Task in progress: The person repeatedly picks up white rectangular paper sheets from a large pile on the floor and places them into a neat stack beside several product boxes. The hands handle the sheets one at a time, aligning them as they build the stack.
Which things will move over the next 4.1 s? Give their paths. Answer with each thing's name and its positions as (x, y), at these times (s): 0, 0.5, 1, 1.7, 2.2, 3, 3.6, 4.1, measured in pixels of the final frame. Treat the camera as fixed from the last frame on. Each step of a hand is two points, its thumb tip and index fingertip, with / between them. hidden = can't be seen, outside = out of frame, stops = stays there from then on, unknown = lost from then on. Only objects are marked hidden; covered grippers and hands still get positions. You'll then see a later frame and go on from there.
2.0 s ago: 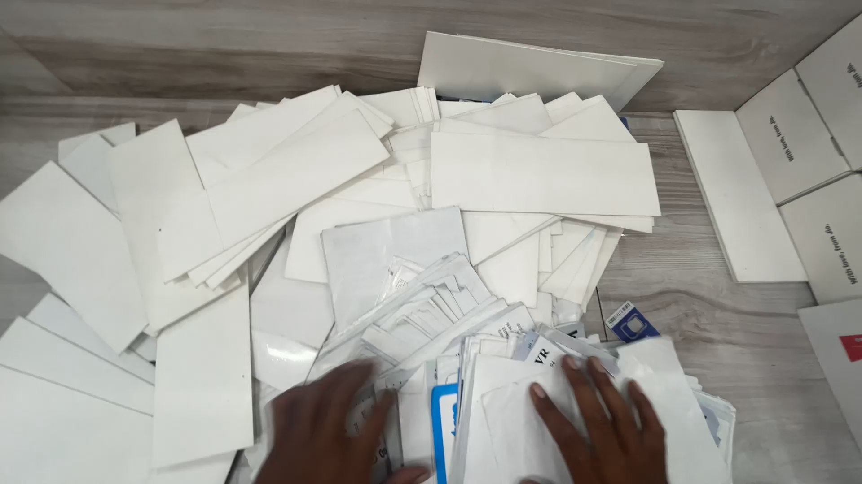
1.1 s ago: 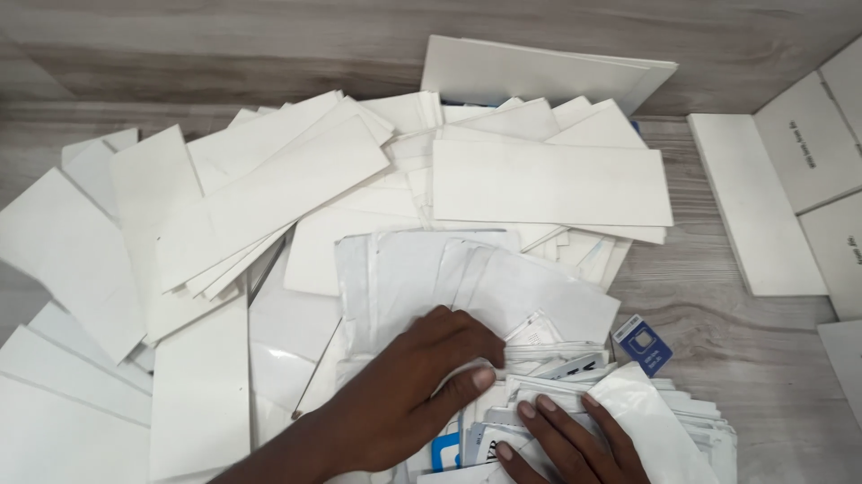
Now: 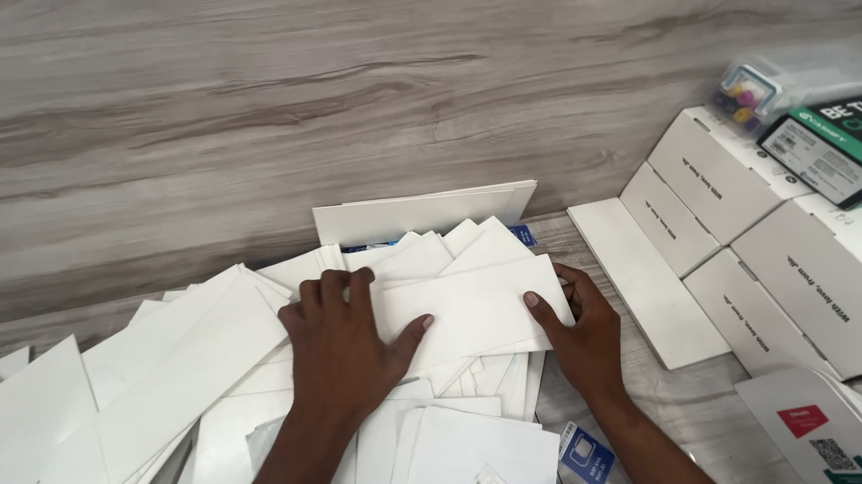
bunch of white rectangular sheets: (465, 312) (480, 310) (482, 300) (474, 307) (482, 307) (480, 291) stops
left hand: (431, 326)/(366, 277) (435, 333)/(386, 287) (441, 356)/(392, 279) (434, 340)/(362, 250) (413, 308)/(326, 251) (400, 296)/(380, 271) (401, 299)/(379, 274) (401, 302)/(365, 263)
right hand: (527, 300)/(549, 271) (544, 300)/(577, 259) (541, 289)/(571, 245) (542, 312)/(548, 271) (568, 303)/(570, 270) (545, 300)/(575, 268) (575, 299)/(617, 244) (567, 299)/(595, 250)

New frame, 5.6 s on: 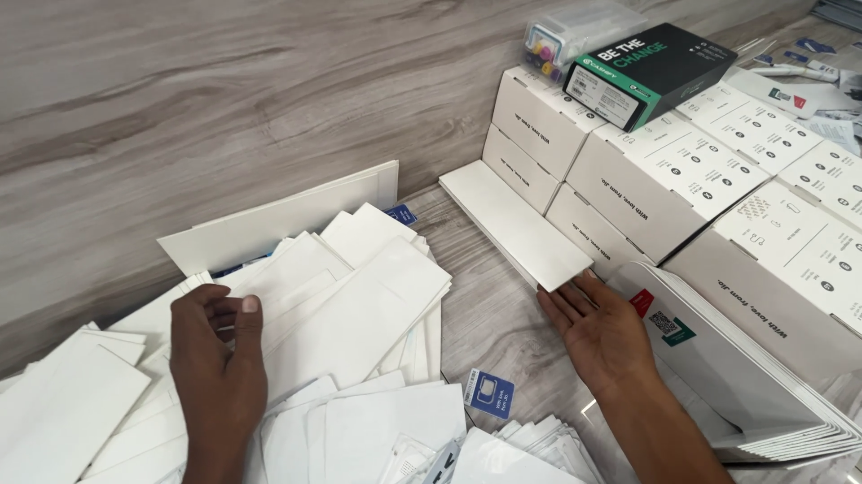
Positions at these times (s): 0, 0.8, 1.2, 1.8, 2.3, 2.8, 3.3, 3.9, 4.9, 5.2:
bunch of white rectangular sheets: (353, 323) (353, 323) (353, 323) (353, 323) (362, 315) (375, 313) (365, 297) (346, 305) (361, 289) (357, 285)
left hand: (253, 299)/(228, 295) (259, 298)/(237, 299) (261, 297)/(240, 299) (267, 302)/(245, 296) (285, 313)/(270, 299) (376, 372)/(325, 291) (366, 356)/(318, 285) (346, 333)/(353, 306) (242, 331)/(206, 304) (243, 331)/(199, 307)
right hand: (587, 275)/(572, 272) (598, 267)/(579, 267) (600, 262)/(582, 263) (585, 280)/(589, 252) (416, 284)/(427, 263) (422, 273)/(430, 257) (447, 260)/(440, 255) (425, 287)/(439, 266) (420, 288)/(431, 260) (427, 279)/(430, 250)

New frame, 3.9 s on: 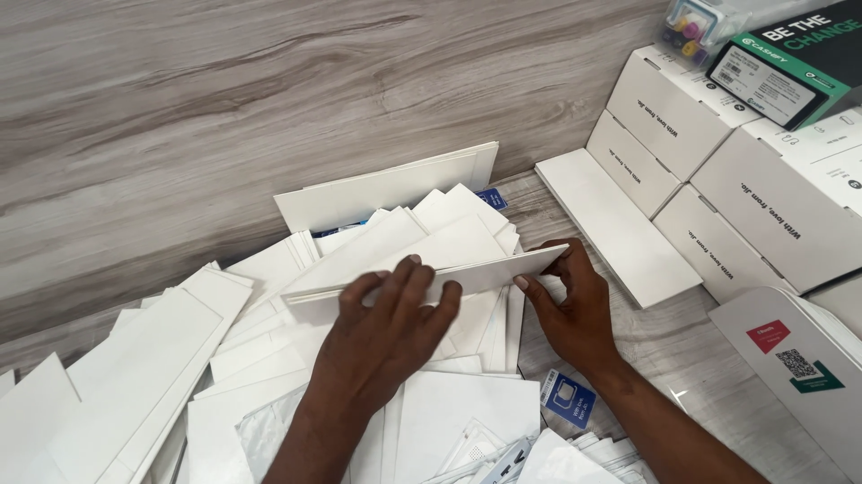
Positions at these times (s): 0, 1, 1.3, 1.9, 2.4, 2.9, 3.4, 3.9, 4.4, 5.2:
bunch of white rectangular sheets: (426, 282) (436, 272) (433, 267) (433, 269) (443, 261) (442, 259) (495, 183) (656, 229) (638, 224) (624, 219)
left hand: (434, 312)/(445, 287) (339, 295)/(311, 265) (339, 295)/(305, 266) (343, 295)/(309, 271) (340, 293)/(308, 243) (339, 292)/(306, 240) (337, 282)/(279, 241) (339, 279)/(290, 240) (345, 281)/(300, 246) (350, 282)/(310, 252)
right hand: (517, 278)/(535, 257) (512, 279)/(528, 250) (521, 270)/(528, 239) (521, 273)/(526, 262) (526, 270)/(565, 216) (522, 274)/(535, 246) (586, 260)/(583, 250) (711, 308)/(707, 317) (709, 294)/(691, 302) (737, 296)/(703, 283)

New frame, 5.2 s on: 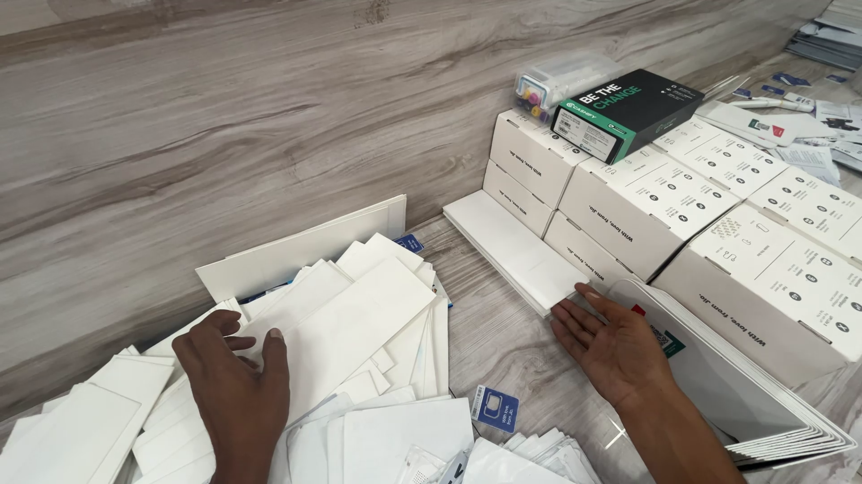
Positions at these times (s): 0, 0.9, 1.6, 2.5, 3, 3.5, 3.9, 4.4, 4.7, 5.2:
bunch of white rectangular sheets: (347, 329) (347, 329) (347, 329) (341, 333) (312, 331) (315, 345) (321, 343) (346, 305) (341, 304) (351, 301)
left hand: (277, 339)/(234, 317) (277, 339)/(236, 318) (282, 338)/(249, 315) (324, 344)/(298, 310) (298, 335)/(298, 308) (257, 339)/(191, 320) (267, 344)/(183, 330) (269, 334)/(208, 317) (222, 324)/(144, 313) (254, 321)/(204, 295)
right hand: (596, 297)/(576, 291) (589, 305)/(579, 291) (476, 325)/(468, 313) (403, 315)/(428, 258) (397, 335)/(404, 292) (390, 328)/(403, 308) (386, 339)/(403, 298) (420, 299)/(437, 287) (422, 297)/(442, 288) (410, 302)/(430, 279)

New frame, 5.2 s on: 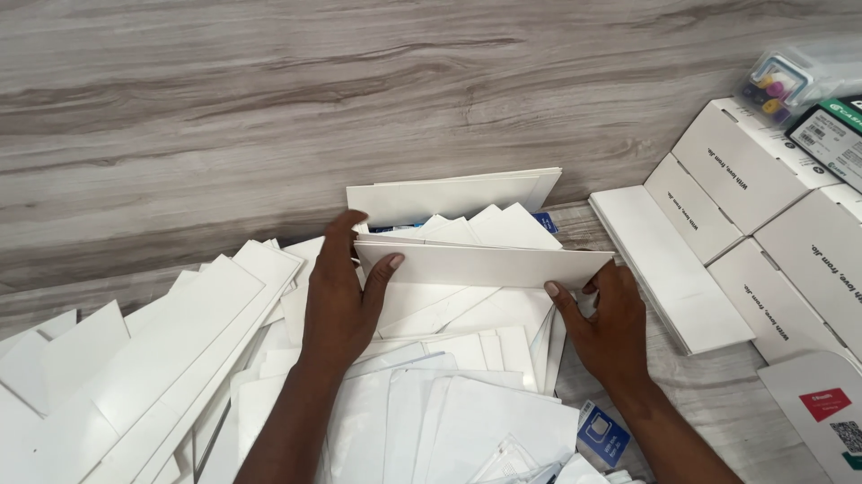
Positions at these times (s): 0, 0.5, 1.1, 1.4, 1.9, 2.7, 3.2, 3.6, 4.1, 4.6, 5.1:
bunch of white rectangular sheets: (482, 265) (486, 255) (482, 260) (481, 259) (474, 258) (702, 269) (698, 261) (702, 259) (696, 265) (697, 267) (682, 261)
left hand: (401, 256)/(363, 215) (403, 266)/(384, 225) (385, 265)/(369, 224) (383, 265)/(367, 223) (384, 265)/(354, 217) (381, 254)/(336, 218) (384, 259)/(345, 227) (387, 258)/(348, 228) (387, 259)/(350, 230) (387, 259)/(354, 228) (365, 241)/(343, 216)
right hand: (548, 288)/(577, 270) (562, 285)/(591, 242) (568, 286)/(577, 265) (571, 285)/(575, 267) (568, 285)/(571, 275) (744, 353)/(733, 353) (738, 346)/(725, 336) (713, 344)/(713, 345) (697, 357)/(712, 365) (689, 347)/(714, 370) (607, 266)/(615, 246)

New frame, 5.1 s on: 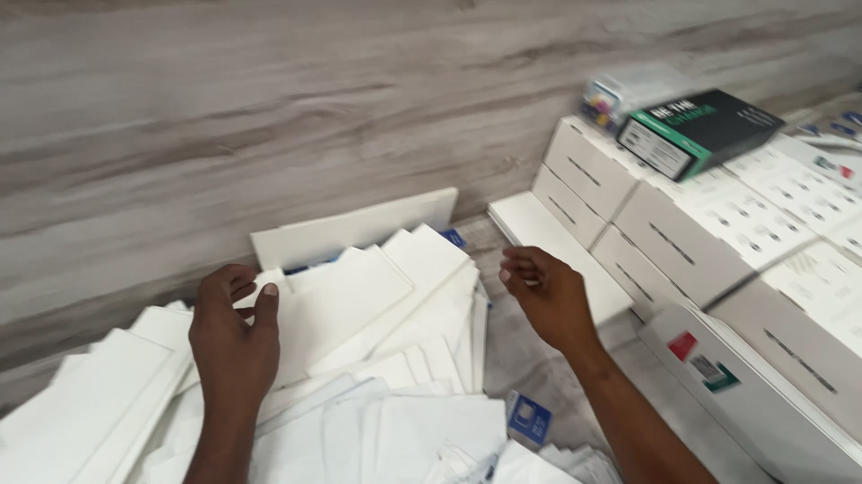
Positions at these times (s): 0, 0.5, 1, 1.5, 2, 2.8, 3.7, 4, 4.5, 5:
bunch of white rectangular sheets: (356, 230) (363, 228) (396, 350) (396, 350) (399, 340) (411, 306) (411, 294) (411, 301) (412, 301) (406, 295)
left hand: (271, 290)/(244, 269) (298, 274)/(264, 253) (216, 266)/(244, 270) (293, 264)/(274, 275) (334, 358)/(270, 283) (319, 312)/(300, 290) (330, 310)/(315, 299) (315, 283)/(312, 279) (299, 277)/(318, 288) (332, 297)/(319, 285)
right hand: (503, 272)/(507, 253) (442, 243)/(455, 208) (497, 217)/(470, 221) (480, 284)/(498, 303) (464, 348)/(490, 304) (495, 315)/(525, 298) (477, 327)/(497, 312) (482, 326)/(498, 315) (490, 318)/(500, 314) (488, 318)/(487, 313)

